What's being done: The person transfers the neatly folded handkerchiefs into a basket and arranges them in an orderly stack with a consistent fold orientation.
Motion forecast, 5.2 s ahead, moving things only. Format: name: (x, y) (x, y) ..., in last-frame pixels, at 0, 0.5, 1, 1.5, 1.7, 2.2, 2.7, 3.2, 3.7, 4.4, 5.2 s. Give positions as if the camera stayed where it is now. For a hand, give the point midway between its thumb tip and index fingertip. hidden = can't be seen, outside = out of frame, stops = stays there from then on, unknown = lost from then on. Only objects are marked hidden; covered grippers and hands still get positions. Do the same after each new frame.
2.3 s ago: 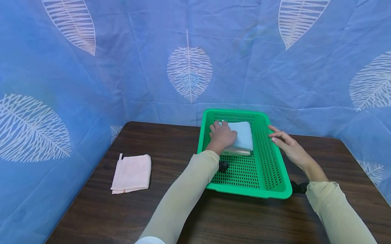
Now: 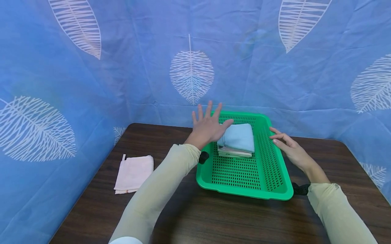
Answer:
left hand: (231, 110) (217, 111) (205, 114) unknown

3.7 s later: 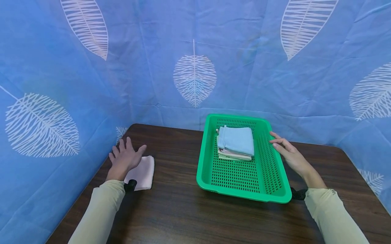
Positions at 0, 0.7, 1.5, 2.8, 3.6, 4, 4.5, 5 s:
pale pink folded handkerchief: (139, 173) (139, 173) (139, 173) (138, 171) (138, 170) (138, 169) (140, 165) (142, 162)
left hand: (140, 141) (131, 157) (131, 165) (134, 165) (135, 165) (134, 163) (136, 159) (136, 156)

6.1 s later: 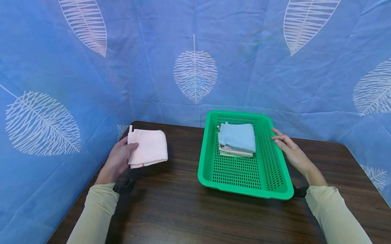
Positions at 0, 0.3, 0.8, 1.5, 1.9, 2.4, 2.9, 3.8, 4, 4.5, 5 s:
pale pink folded handkerchief: (148, 147) (150, 144) (154, 140) (163, 132) (175, 127) (184, 125) (193, 124) (216, 123) (221, 124) (229, 124) (235, 123)
left hand: (141, 139) (143, 135) (148, 131) (158, 124) (168, 119) (178, 117) (187, 116) (209, 113) (215, 114) (221, 114) (227, 113)

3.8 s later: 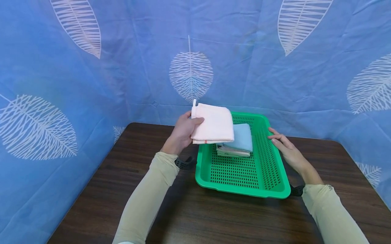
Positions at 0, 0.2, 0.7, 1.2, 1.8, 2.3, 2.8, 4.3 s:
pale pink folded handkerchief: (213, 123) (217, 124) (225, 124) (232, 123) (237, 123) (239, 125) (239, 129) (235, 135)
left hand: (206, 114) (211, 114) (218, 114) (223, 113) (228, 113) (232, 115) (232, 118) (225, 124)

